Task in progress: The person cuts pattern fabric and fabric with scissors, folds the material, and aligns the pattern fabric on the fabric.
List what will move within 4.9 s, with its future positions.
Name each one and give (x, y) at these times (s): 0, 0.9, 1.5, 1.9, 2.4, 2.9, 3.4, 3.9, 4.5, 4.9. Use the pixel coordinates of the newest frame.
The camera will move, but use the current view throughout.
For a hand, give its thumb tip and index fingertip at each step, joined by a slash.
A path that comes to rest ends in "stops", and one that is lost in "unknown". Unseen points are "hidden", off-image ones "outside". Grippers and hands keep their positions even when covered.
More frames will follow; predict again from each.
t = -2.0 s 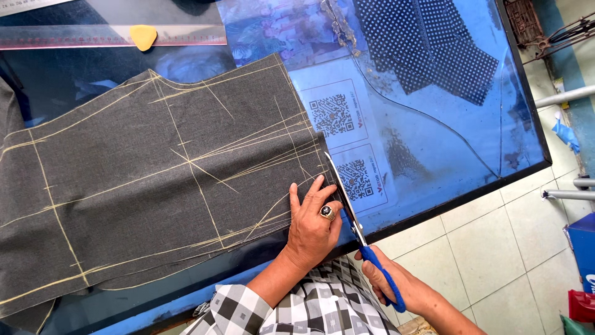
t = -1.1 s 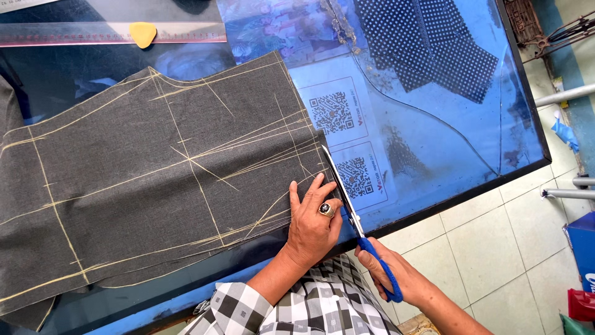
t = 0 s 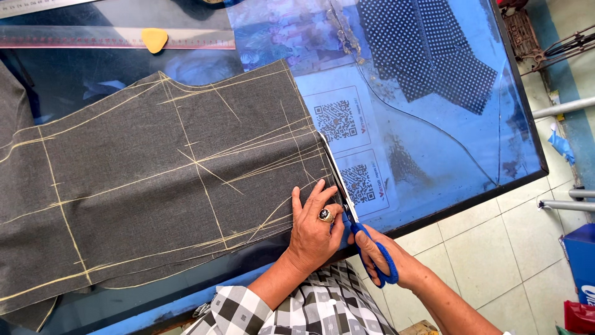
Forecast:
blue-handled tailor's scissors: (352, 214) (385, 198) (432, 190) (417, 170) (396, 176) (395, 176) (379, 184) (359, 195) (339, 206) (321, 218)
thin looped gray fabric strip: (337, 179) (348, 167) (363, 140) stops
tapered gray fabric strip: hidden hidden hidden hidden (334, 209) (334, 210) (323, 214) (316, 219) (308, 224) (303, 227)
left hand: (336, 214)/(340, 214) (351, 201)/(345, 197) (309, 189)/(298, 177) (354, 214)/(352, 209) (342, 210)/(344, 208) (340, 209)/(346, 207) (341, 212)/(343, 209) (344, 219)/(347, 217) (345, 225)/(350, 225) (347, 225)/(353, 228)
right hand: (357, 233)/(349, 246) (400, 205)/(388, 228) (455, 201)/(440, 211) (447, 182)/(444, 181) (427, 180)/(416, 183) (421, 181)/(427, 177) (406, 191)/(412, 187) (389, 201)/(389, 199) (369, 212)/(379, 207) (353, 228)/(360, 221)

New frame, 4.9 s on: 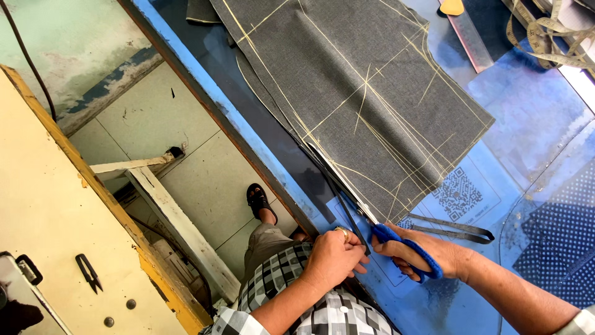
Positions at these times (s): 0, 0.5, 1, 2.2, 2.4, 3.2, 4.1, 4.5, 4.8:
blue-handled tailor's scissors: (366, 214) (350, 198) (337, 181) (346, 162) (443, 198) (512, 278) (476, 287) (474, 286) (466, 292)
thin looped gray fabric strip: (454, 230) (454, 230) (454, 230) (454, 230) (454, 230) (481, 267) (486, 270) stops
tapered gray fabric strip: (341, 205) (333, 199) (325, 190) (330, 197) (349, 211) (455, 289) (434, 275) stops
left hand: (363, 247)/(363, 254) (353, 251)/(352, 255) (346, 255)/(344, 264) (345, 276)/(346, 277) (371, 281)/(374, 282) (448, 310)/(462, 265) (406, 213)/(411, 211) stops
right hand: (373, 249)/(381, 255) (354, 233)/(371, 244) (340, 213)/(364, 229) (354, 193)/(369, 193) (421, 231)/(423, 223) (507, 310)/(496, 316) (493, 320)/(486, 320) (489, 319)/(485, 316) (485, 330)/(484, 324)

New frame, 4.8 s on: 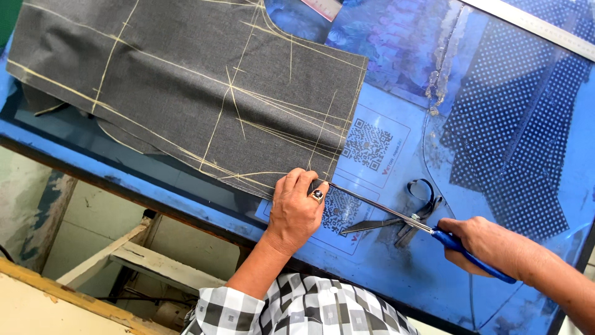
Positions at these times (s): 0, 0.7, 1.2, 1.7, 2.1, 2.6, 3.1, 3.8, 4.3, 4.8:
blue-handled tailor's scissors: (418, 224) (326, 293) (234, 283) (144, 248) (133, 211) (128, 201) (144, 228) (355, 270) (404, 271) (407, 247)
left hand: (322, 189)/(325, 185) (226, 179)/(234, 165) (225, 164)/(237, 164) (212, 159)/(217, 169) (215, 158)/(219, 175) (216, 164)/(220, 177) (213, 162)/(227, 173) (280, 183)/(276, 180) (311, 199)/(311, 199) (318, 201)/(320, 200)
right hand: (444, 251)/(443, 246) (307, 324)/(299, 326) (200, 302)/(198, 296) (100, 272)/(89, 258) (89, 208)/(84, 209) (96, 192)/(83, 194) (100, 226)/(102, 223) (346, 304)/(345, 294) (425, 306)/(431, 307) (433, 276)/(436, 276)

